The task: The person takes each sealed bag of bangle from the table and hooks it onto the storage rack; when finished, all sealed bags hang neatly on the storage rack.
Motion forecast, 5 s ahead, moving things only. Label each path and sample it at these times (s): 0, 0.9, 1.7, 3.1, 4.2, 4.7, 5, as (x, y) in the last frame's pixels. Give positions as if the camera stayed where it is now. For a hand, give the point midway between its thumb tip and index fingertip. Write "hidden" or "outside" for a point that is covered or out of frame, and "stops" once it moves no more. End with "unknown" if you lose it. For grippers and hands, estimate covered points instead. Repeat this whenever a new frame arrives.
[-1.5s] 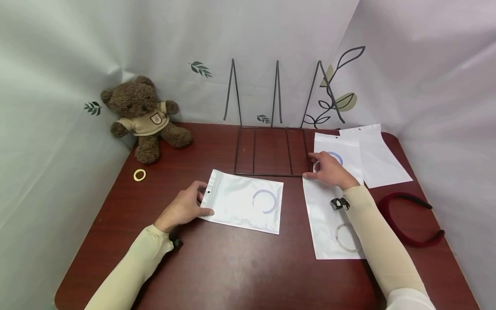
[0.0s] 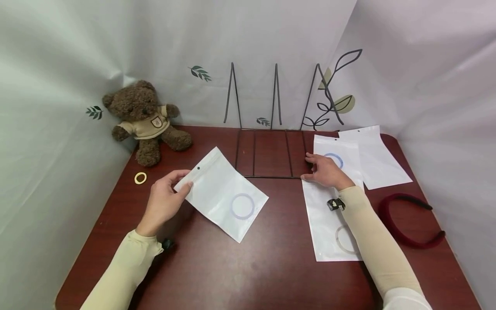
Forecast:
white pouch with purple bangle: (223, 193) (221, 179) (225, 155) (234, 115) (231, 112) stops
left hand: (186, 179) (192, 156) (196, 131) (209, 88) (187, 90) (204, 121) (226, 145)

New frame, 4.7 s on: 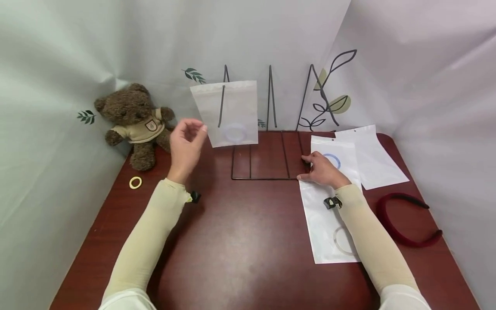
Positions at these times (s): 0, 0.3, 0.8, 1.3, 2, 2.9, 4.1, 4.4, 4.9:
white pouch with gray bangle: (331, 222) (331, 222) (331, 222) (331, 222) (331, 222) (336, 220) (321, 207) (312, 201) (299, 188)
left hand: (199, 124) (222, 148) (234, 166) stops
right hand: (299, 166) (299, 167) (299, 167) (300, 166) (313, 168) (332, 186) (328, 174) (323, 168) (313, 162)

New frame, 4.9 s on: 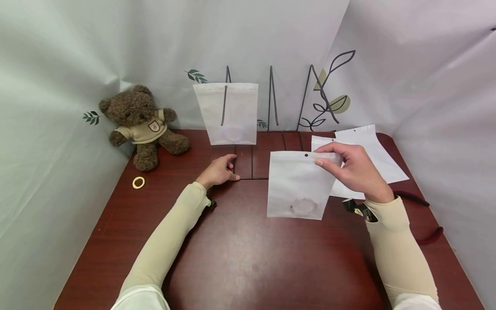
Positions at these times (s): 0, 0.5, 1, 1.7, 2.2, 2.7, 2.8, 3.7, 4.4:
white pouch with gray bangle: (301, 184) (290, 164) (277, 154) (274, 139) (272, 127) (271, 117) stops
right hand: (314, 159) (302, 145) (288, 134) (284, 115) (282, 99) (280, 89) (281, 88) (290, 96) (318, 121)

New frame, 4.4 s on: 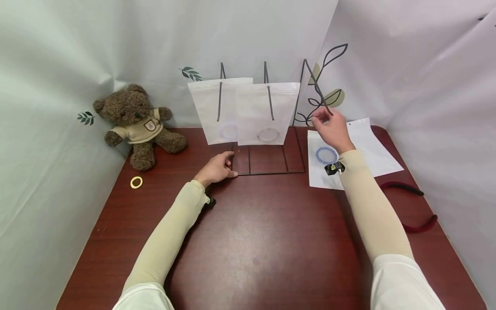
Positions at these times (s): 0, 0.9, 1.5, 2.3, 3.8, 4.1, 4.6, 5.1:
white pouch with blue bangle: (328, 158) (333, 160) (325, 161) (327, 158) (325, 142) (322, 135) (315, 124) (306, 112)
right hand: (313, 116) (340, 135) (341, 140) (345, 130) (346, 115) (341, 108) (334, 96) (327, 84)

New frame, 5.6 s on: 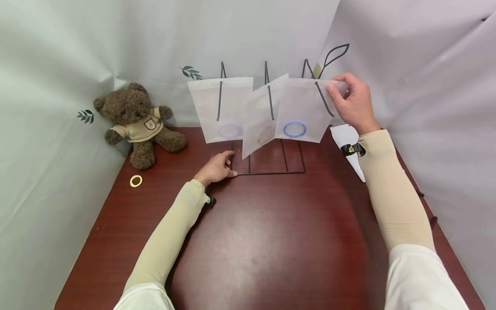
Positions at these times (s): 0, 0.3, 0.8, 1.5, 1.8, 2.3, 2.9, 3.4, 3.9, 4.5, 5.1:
white pouch with blue bangle: (307, 109) (308, 113) (318, 109) stops
white pouch with white bangle: (349, 145) (349, 145) (349, 145) (349, 145) (363, 149) (359, 149) (366, 150) (378, 146) (380, 147) (368, 152) (347, 165)
right hand: (329, 82) (342, 89) (360, 102) (362, 116) (364, 122) (361, 125) (368, 123) (383, 115) (395, 116) (398, 125) (371, 140)

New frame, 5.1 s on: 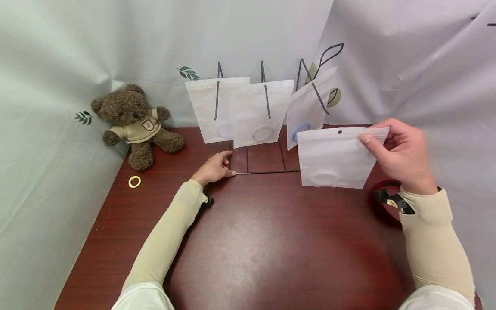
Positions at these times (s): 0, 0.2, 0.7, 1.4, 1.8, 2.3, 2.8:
white pouch with white bangle: (337, 158) (324, 157) (293, 151) (273, 146) (269, 139) (268, 130) (268, 122)
right hand: (366, 137) (352, 133) (315, 129) (289, 123) (284, 115) (283, 106) (280, 98)

